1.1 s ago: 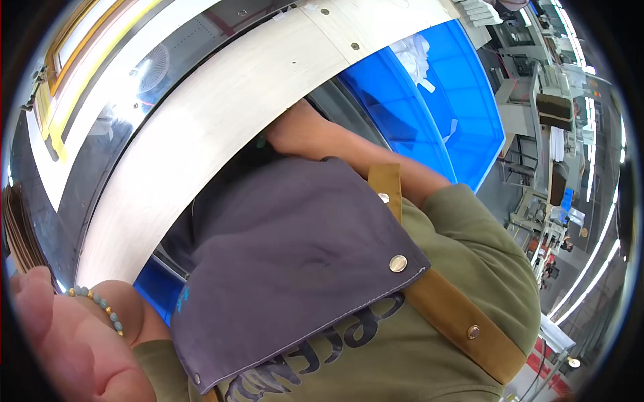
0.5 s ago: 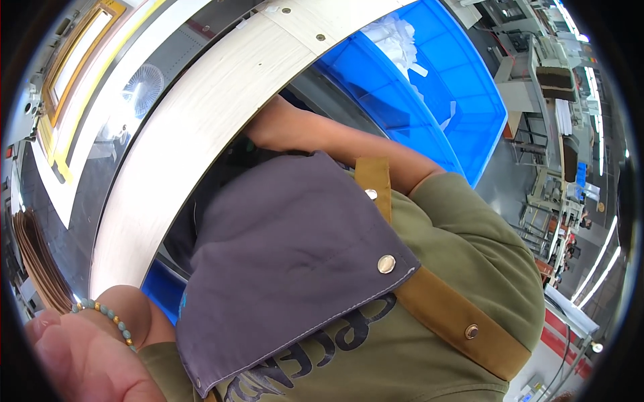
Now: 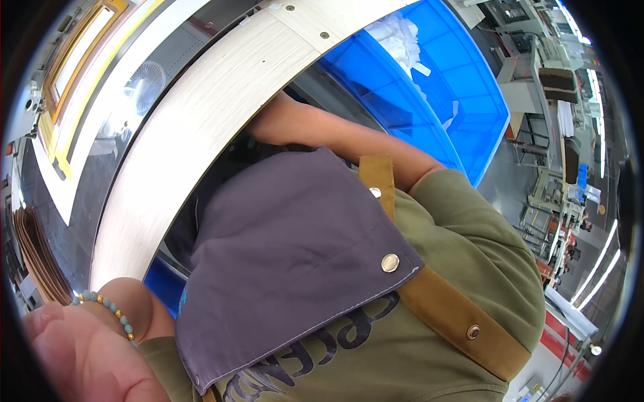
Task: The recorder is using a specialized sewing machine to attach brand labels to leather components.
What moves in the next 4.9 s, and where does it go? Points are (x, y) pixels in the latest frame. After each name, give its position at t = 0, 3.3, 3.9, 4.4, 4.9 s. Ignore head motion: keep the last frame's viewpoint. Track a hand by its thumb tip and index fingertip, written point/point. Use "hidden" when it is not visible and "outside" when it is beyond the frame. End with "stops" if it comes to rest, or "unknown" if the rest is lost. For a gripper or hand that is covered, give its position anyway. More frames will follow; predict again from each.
right hand: (238, 110)/(220, 104) (283, 137)/(273, 128) (289, 134)/(267, 128) unknown

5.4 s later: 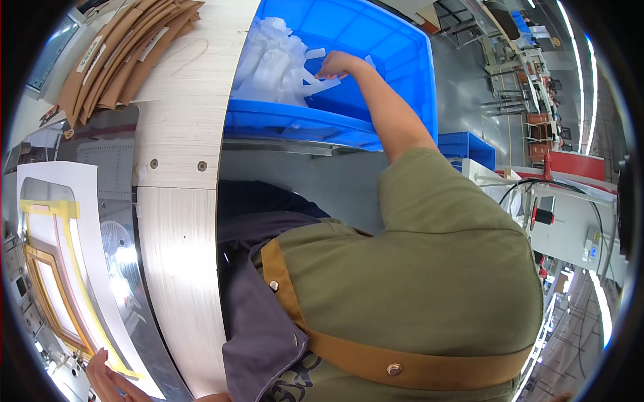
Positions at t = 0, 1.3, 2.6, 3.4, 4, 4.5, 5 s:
translucent white strip: (322, 86) (97, 145) (86, 280) hidden (62, 299) (95, 319) (105, 320)
left hand: (100, 368)/(101, 349) (182, 309)/(80, 274) (113, 346)/(101, 340) (118, 350)/(103, 346) (118, 347)/(110, 352) (113, 348)/(111, 352) (109, 351)/(112, 351)
right hand: (313, 77)/(322, 76) (210, 84)/(199, 44) (79, 265)/(74, 257) unknown

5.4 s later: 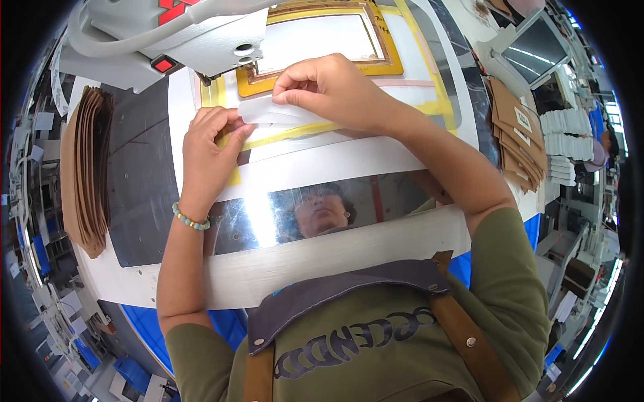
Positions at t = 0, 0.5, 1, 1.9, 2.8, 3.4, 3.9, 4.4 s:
translucent white strip: (274, 111) (274, 116) (321, 70) (280, 70) (315, 62) (323, 61) stops
left hand: (251, 130)/(242, 124) (249, 133)/(239, 132) (254, 133)/(245, 130) (271, 130)/(247, 90) (269, 126)/(245, 89) stops
right hand: (281, 103)/(282, 100) (282, 99)/(282, 99) (299, 52)/(293, 49) (284, 66)/(283, 68) (298, 50)/(298, 48) (361, 48)/(364, 43) (371, 45)/(364, 42) (376, 58)/(371, 52)

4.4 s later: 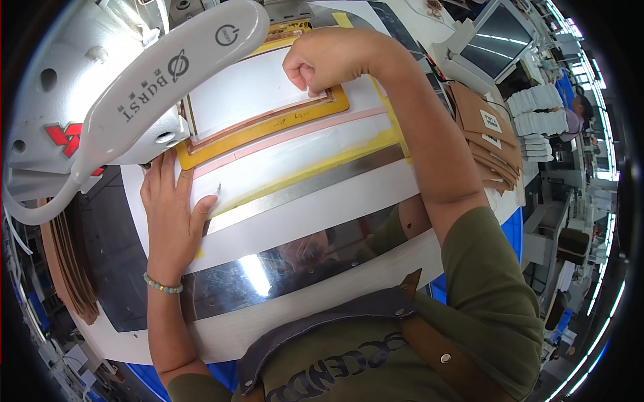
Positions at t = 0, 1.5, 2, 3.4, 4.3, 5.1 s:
translucent white strip: (262, 110) (247, 116) hidden hidden hidden hidden
brown leather panel: hidden hidden hidden hidden (67, 211) (73, 168)
stack of brown leather panels: (70, 266) (70, 266) (70, 266) (66, 221) (56, 242) (59, 260)
left hand: (215, 195)/(188, 152) (218, 188)/(192, 150) (130, 188)/(113, 169) (46, 220)/(46, 219) (52, 210)/(54, 213) (81, 185)/(80, 186)
right hand: (319, 92)/(312, 86) (223, 114)/(219, 124) (245, 64)/(244, 62) (412, 309)/(393, 304) (393, 299)/(385, 291) (394, 291)/(383, 285)

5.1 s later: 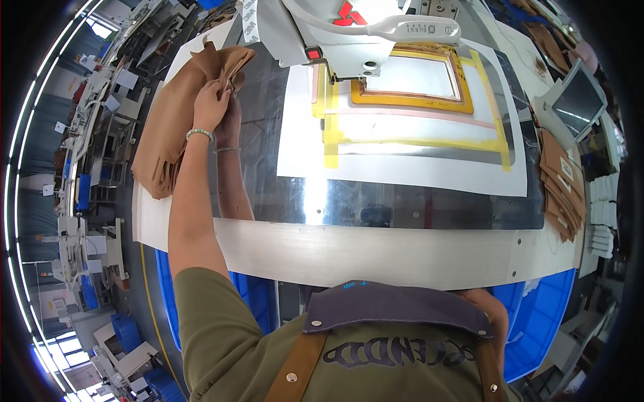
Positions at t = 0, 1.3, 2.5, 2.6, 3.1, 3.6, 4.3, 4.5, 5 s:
brown leather panel: (223, 72) (199, 65) (305, 113) (318, 107) (319, 103) (327, 100) stops
stack of brown leather panels: (166, 131) (190, 120) stops
left hand: (225, 88)/(222, 90) (200, 89)/(203, 82) (286, 145)/(288, 125) (305, 134)/(309, 117) (315, 123)/(310, 111) (318, 124)/(311, 112) stops
right hand: (453, 294)/(445, 288) (454, 298)/(447, 292) (447, 291)/(446, 277) (444, 289)/(444, 273) stops

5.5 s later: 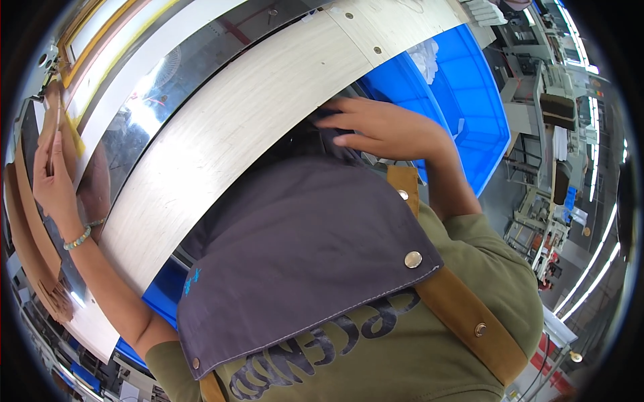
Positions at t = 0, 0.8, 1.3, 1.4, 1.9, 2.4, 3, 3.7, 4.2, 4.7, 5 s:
brown leather panel: (56, 123) (52, 210) hidden hidden (55, 157) (57, 158) (44, 157) (72, 58) (102, 16) (108, 16) (109, 16)
left hand: (58, 139)/(55, 132) (83, 271)/(60, 257) unknown
right hand: (336, 134)/(322, 118) (61, 110)/(54, 109) unknown

